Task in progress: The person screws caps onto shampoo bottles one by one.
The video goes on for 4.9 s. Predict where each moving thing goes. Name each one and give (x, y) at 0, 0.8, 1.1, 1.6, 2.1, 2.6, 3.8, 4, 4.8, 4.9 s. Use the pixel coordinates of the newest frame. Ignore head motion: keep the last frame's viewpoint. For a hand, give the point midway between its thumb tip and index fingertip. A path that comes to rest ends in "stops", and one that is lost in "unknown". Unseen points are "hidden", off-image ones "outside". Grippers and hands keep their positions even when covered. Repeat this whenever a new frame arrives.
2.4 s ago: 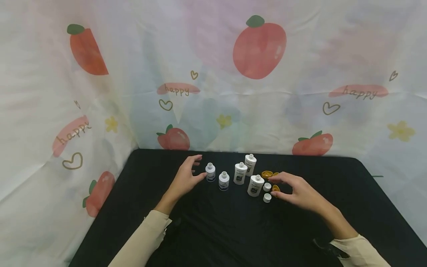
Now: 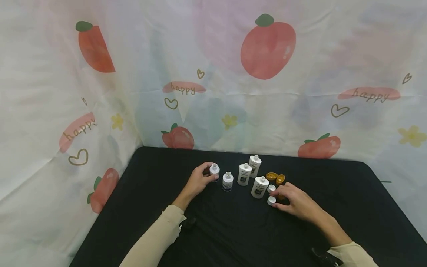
small round white bottle: (215, 172) (211, 169) (210, 170) (211, 171) (213, 175) (218, 182) (230, 180) (232, 179) (238, 176) (239, 176)
white screw cap: (272, 200) (276, 197) (276, 193) (276, 188) (275, 182) (270, 179) (262, 169) (262, 168) (254, 162) (252, 162)
left hand: (225, 171) (222, 167) (221, 168) (220, 170) (223, 175) (228, 180) (240, 179) (242, 178) (248, 174) (249, 174)
right hand: (279, 200) (283, 197) (283, 193) (282, 188) (282, 184) (277, 181) (269, 170) (269, 169) (261, 164) (260, 163)

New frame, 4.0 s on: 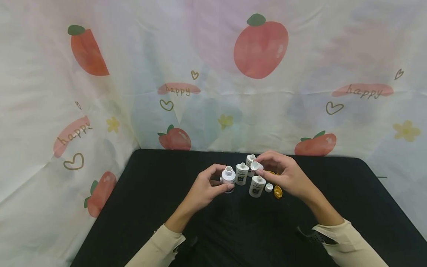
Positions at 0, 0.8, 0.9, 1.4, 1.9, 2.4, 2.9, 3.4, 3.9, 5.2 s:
small round white bottle: (228, 179) (234, 176) (235, 176) (238, 176) (239, 177) (239, 177) (239, 178) (239, 176) stops
white screw cap: (257, 168) (249, 162) (247, 161) (243, 162) (242, 164) (242, 165) (243, 167) (242, 163) stops
left hand: (239, 178) (244, 174) (245, 174) (248, 173) (250, 173) (250, 174) (250, 176) (250, 173) stops
right hand: (264, 168) (256, 163) (256, 163) (251, 163) (249, 164) (249, 165) (249, 168) (250, 164) (250, 162) (249, 165)

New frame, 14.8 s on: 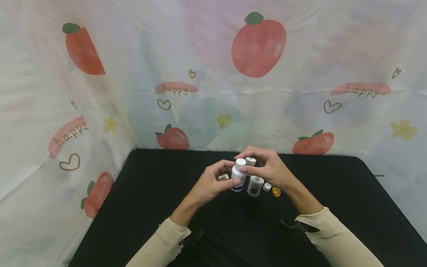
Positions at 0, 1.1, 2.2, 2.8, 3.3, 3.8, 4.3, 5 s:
small round white bottle: (238, 177) (239, 176) (236, 178) (235, 177) (234, 176) (227, 181) (218, 184) (203, 192)
white screw cap: (240, 163) (241, 162) (238, 164) (237, 164) (235, 162) (229, 168) (220, 173) (203, 183)
left hand: (247, 174) (248, 172) (245, 175) (244, 174) (243, 173) (237, 177) (227, 182) (212, 190)
right hand: (247, 165) (247, 163) (245, 166) (243, 166) (243, 163) (237, 169) (228, 174) (212, 184)

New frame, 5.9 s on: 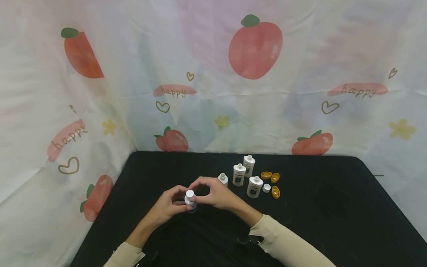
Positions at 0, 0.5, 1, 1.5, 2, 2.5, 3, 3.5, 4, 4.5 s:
small round white bottle: (191, 202) (186, 206) (183, 207) stops
white screw cap: (190, 194) (185, 198) (180, 201) stops
left hand: (200, 200) (195, 204) (191, 206) (190, 206) (193, 198) (202, 183) (215, 174) (225, 170) (233, 171) (234, 172)
right hand: (198, 194) (193, 198) (189, 200) (189, 200) (196, 196) (217, 187) (238, 177) (254, 169) (266, 168) (270, 170)

